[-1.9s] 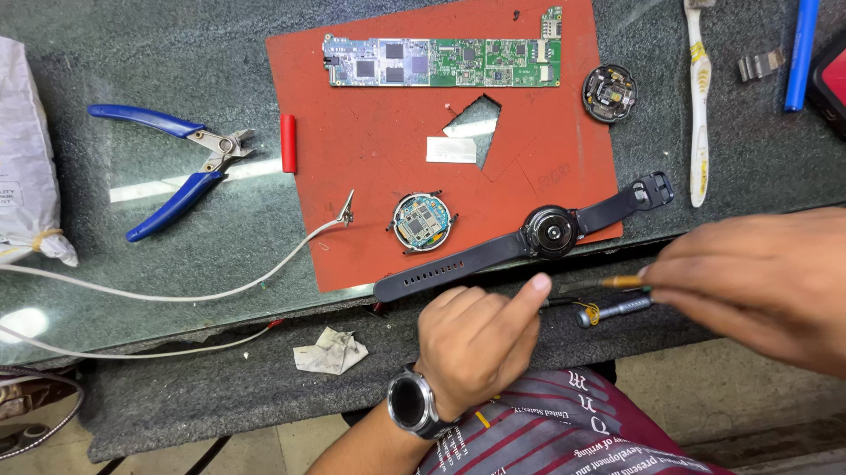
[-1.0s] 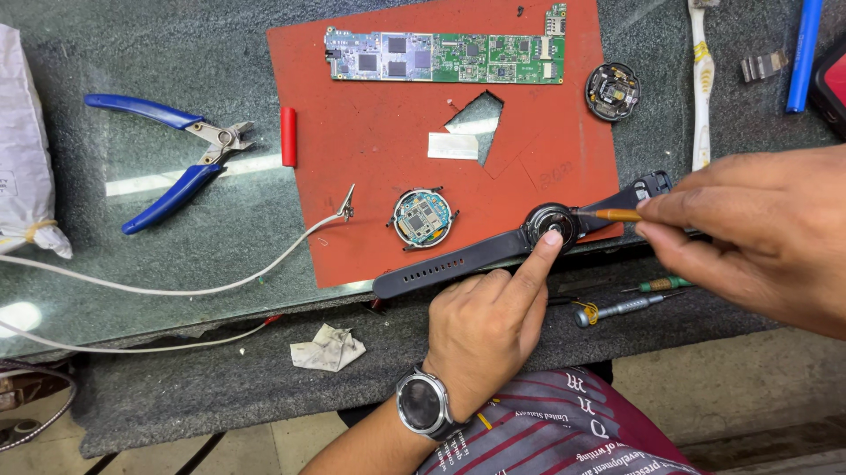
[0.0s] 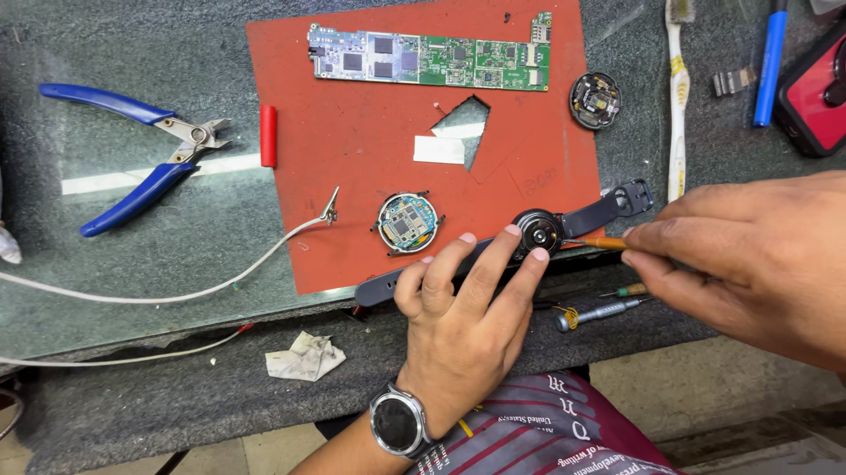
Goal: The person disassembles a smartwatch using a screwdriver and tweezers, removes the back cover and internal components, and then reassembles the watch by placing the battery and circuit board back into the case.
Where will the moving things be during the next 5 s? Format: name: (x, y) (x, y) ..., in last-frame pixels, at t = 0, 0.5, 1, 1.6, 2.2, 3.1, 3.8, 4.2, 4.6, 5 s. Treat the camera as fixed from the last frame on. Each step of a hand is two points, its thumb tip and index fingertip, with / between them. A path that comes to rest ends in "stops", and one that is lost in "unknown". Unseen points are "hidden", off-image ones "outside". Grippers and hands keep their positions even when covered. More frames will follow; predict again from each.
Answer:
thin gold screwdriver: (615, 243) (618, 241) (614, 240) (592, 240) (618, 245) (620, 265) stops
silver screwdriver with yellow band: (600, 313) (600, 313) (600, 313) (600, 313) (600, 313) (593, 318) (723, 233) (709, 235) (705, 242) (693, 289)
left hand: (523, 296)/(539, 253) (526, 291)/(542, 251) (525, 290)/(541, 250) (527, 290)/(543, 251) (528, 292)/(542, 251) (556, 264)/(539, 216) (559, 261)/(540, 213) (557, 258)/(537, 213) stops
right hand: (635, 266)/(635, 236) (638, 263)/(641, 240) (645, 277)/(625, 239) (642, 281)/(617, 232) (675, 284)/(643, 245) (609, 334)/(592, 304) (651, 244)/(675, 234) (641, 243)/(662, 240) (629, 243)/(657, 240) (604, 282)/(639, 269)

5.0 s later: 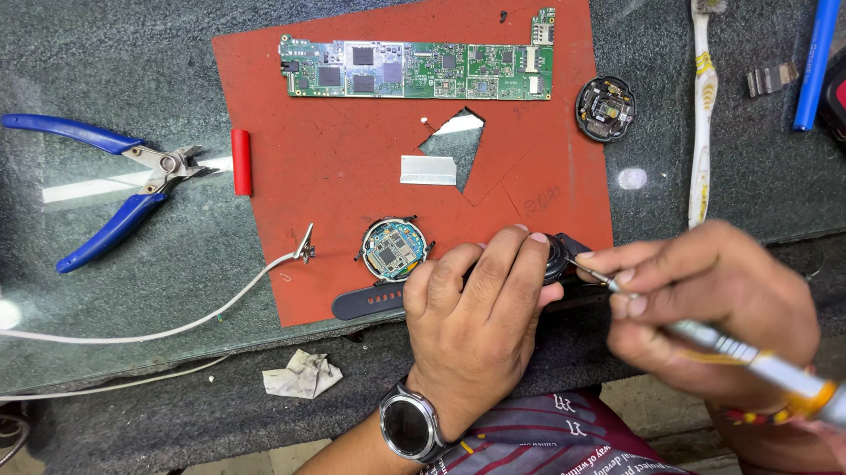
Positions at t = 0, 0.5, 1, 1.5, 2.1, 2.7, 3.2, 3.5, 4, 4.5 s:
black smartwatch with dark strap: (551, 257) (550, 260) (549, 266) (539, 259) (539, 261) (531, 271) (566, 260) (570, 260) stops
silver screwdriver with yellow band: (707, 338) (698, 358) (608, 324) (603, 205) (653, 251) (594, 241) (741, 317) (683, 375) (688, 381) (643, 390)
left hand: (554, 282)/(539, 237) (557, 287)/(534, 240) (556, 295)/(542, 246) (550, 300)/(548, 280) (543, 305)/(517, 270) (520, 322)/(515, 286) (566, 307)/(558, 232) (563, 301)/(557, 229) (565, 298)/(558, 229) (572, 301)/(556, 231)
right hand: (607, 314)/(648, 304) (609, 312)/(647, 306) (586, 299)/(586, 263) (586, 217)/(592, 184) (624, 261)/(622, 248) (566, 247)/(557, 211) (654, 303)/(698, 295) (604, 326)/(642, 336) (602, 328)/(641, 341) (579, 332)/(608, 350)

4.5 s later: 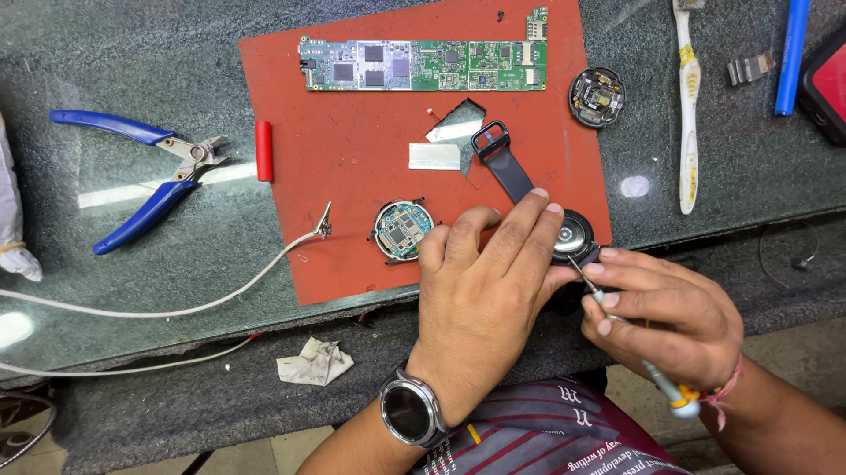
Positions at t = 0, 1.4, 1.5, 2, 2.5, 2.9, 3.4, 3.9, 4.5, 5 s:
black smartwatch with dark strap: (570, 236) (559, 232) (556, 231) (547, 228) (543, 229) (540, 224) (536, 228) (558, 232) stops
silver screwdriver with yellow band: (637, 352) (726, 216) (695, 224) (634, 210) (628, 205) (549, 210) (564, 213) (640, 330) (585, 301) (585, 301)
small green screwdriver: (642, 284) (642, 284) (642, 284) (642, 284) (642, 284) (642, 284) (642, 284) (642, 284) (661, 287) (666, 290)
left hand: (569, 277)/(551, 211) (574, 269)/(548, 236) (575, 271)/(553, 236) (573, 270)/(547, 231) (570, 271)/(547, 234) (568, 269)/(543, 232) (563, 268)/(538, 231) (572, 268)/(542, 232) (532, 244)/(534, 211) (516, 239)/(491, 239)
right hand: (577, 308)/(603, 320) (693, 226)/(743, 181) (664, 235)/(726, 190) (617, 231)/(665, 189) (588, 221)/(633, 201) (592, 265)/(568, 220) (605, 244)/(596, 223) (685, 352)/(663, 334) (647, 299)/(646, 271) (661, 308)/(658, 276)

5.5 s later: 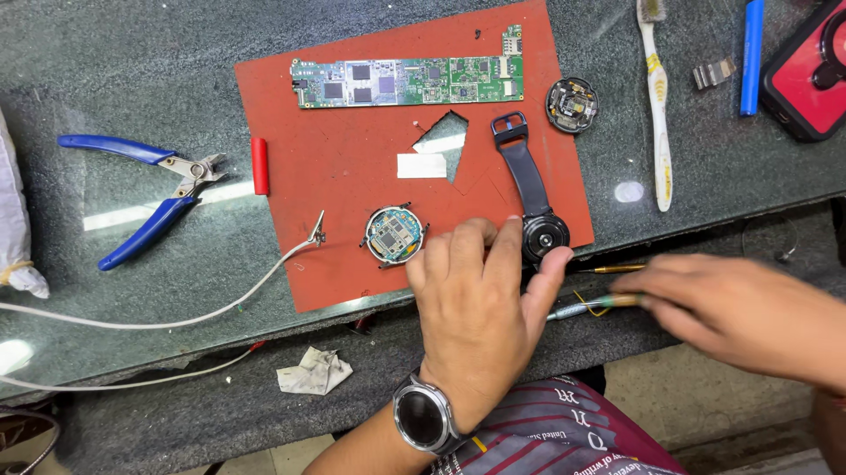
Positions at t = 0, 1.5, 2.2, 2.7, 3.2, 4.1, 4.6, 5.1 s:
black smartwatch with dark strap: (543, 239) (529, 243) (531, 242) (524, 241) stops
thin gold screwdriver: (623, 268) (587, 252) (591, 257) (578, 253) (572, 255) (569, 257) (573, 255) (585, 263)
small green screwdriver: (624, 301) (588, 292) stops
left hand: (565, 258)/(515, 217) (546, 258)/(518, 217) (550, 255)/(520, 233) (545, 256)/(515, 234) (543, 258)/(513, 236) (542, 263)/(511, 237) (544, 262)/(511, 238) (546, 265)/(515, 245)
right hand: (649, 317)/(613, 291) (611, 267)/(609, 237) (604, 265)/(597, 244) (597, 274)/(594, 239) (604, 300)/(590, 246) (637, 300)/(582, 251) (630, 286)/(583, 257) (609, 295)/(597, 240)

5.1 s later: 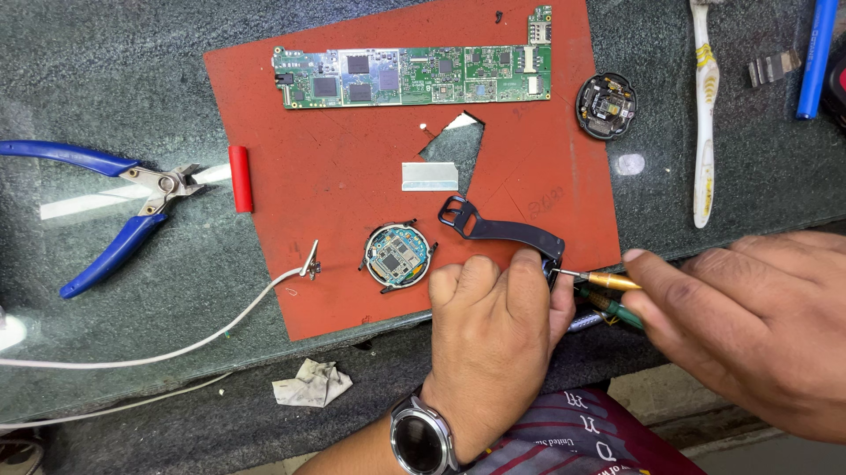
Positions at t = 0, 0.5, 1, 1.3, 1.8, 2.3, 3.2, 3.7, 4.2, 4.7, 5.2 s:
black smartwatch with dark strap: (550, 272) (544, 272) (546, 272) (556, 278) (561, 267) (557, 280) (539, 308) (540, 242) (540, 247) (557, 287) (571, 397)
thin gold screwdriver: (615, 281) (601, 278) (603, 281) (613, 275) (614, 315) (629, 274) (629, 285) (629, 293) stops
silver screwdriver with yellow band: (588, 319) (588, 319) (588, 319) (588, 319) (588, 319) (588, 319) (588, 319) (588, 319) (611, 345) (639, 247) (649, 320)
left hand: (572, 284)/(538, 262) (567, 282)/(535, 262) (568, 283)/(535, 262) (577, 278)/(542, 255) (578, 284)/(536, 215) (567, 303)/(587, 243) (505, 348)/(478, 281) (452, 344)/(433, 308) (506, 300)/(484, 212) (547, 327)/(536, 276) (551, 429)/(561, 339)
right hand: (640, 318)/(631, 255) (635, 333)/(617, 272) (673, 350)/(614, 285) (641, 302)/(624, 260) (637, 337)/(626, 305) (626, 290)/(625, 266) (656, 309)/(649, 258) (632, 340)/(626, 323) (615, 362)/(607, 330) (654, 255)/(620, 251) (605, 356)/(616, 336)

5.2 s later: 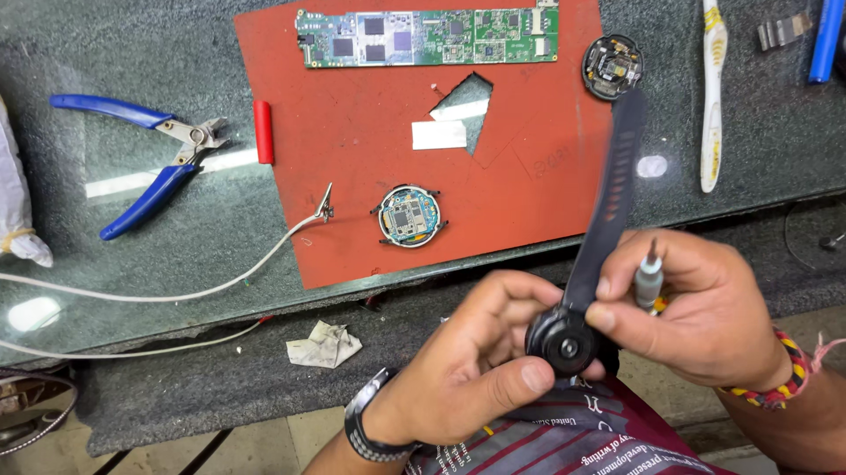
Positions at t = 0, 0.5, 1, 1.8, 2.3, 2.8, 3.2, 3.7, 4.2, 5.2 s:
black smartwatch with dark strap: (563, 342) (543, 313) (502, 266) (509, 270) (507, 273) (499, 258) (506, 263) (507, 270) (519, 272) (548, 257)
silver screwdriver with yellow band: (648, 281) (632, 257) (601, 278) (609, 296) (590, 296) (661, 243) (580, 270) (601, 304) (606, 269) (646, 270)
left hand: (541, 369)/(558, 294) (536, 340)/(568, 267) (480, 275)/(517, 209) (506, 287)/(528, 219) (501, 289)/(531, 225) (476, 265)/(520, 211) (502, 280)/(525, 212) (480, 274)/(529, 216) (496, 284)/(528, 209) (507, 274)/(491, 204)
right hand: (604, 317)/(615, 297) (604, 281)/(593, 250) (621, 303)/(613, 257) (629, 310)/(618, 268) (605, 317)/(605, 278) (604, 303)/(601, 231) (530, 300)/(545, 232) (571, 305)/(565, 276) (575, 275)/(569, 249) (585, 282)/(609, 243)

